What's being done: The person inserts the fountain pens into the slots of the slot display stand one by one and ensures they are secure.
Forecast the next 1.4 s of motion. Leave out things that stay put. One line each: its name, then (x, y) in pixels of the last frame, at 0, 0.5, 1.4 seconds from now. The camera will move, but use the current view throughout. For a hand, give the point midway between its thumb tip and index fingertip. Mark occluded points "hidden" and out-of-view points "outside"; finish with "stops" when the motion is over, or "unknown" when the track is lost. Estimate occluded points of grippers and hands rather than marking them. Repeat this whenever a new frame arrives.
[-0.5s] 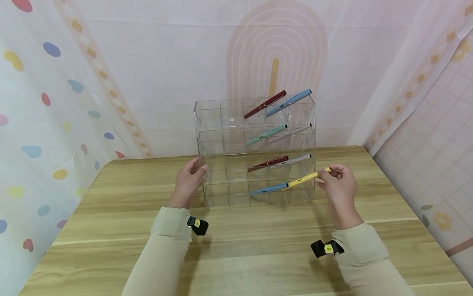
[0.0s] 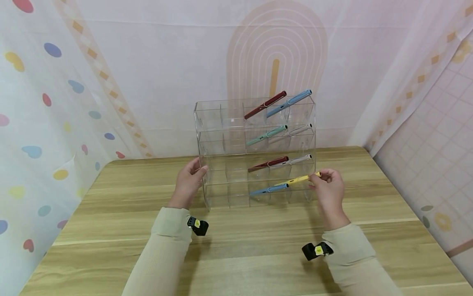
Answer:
yellow fountain pen: (299, 179) (293, 184) (290, 189)
right hand: (302, 173) (295, 178) (291, 183)

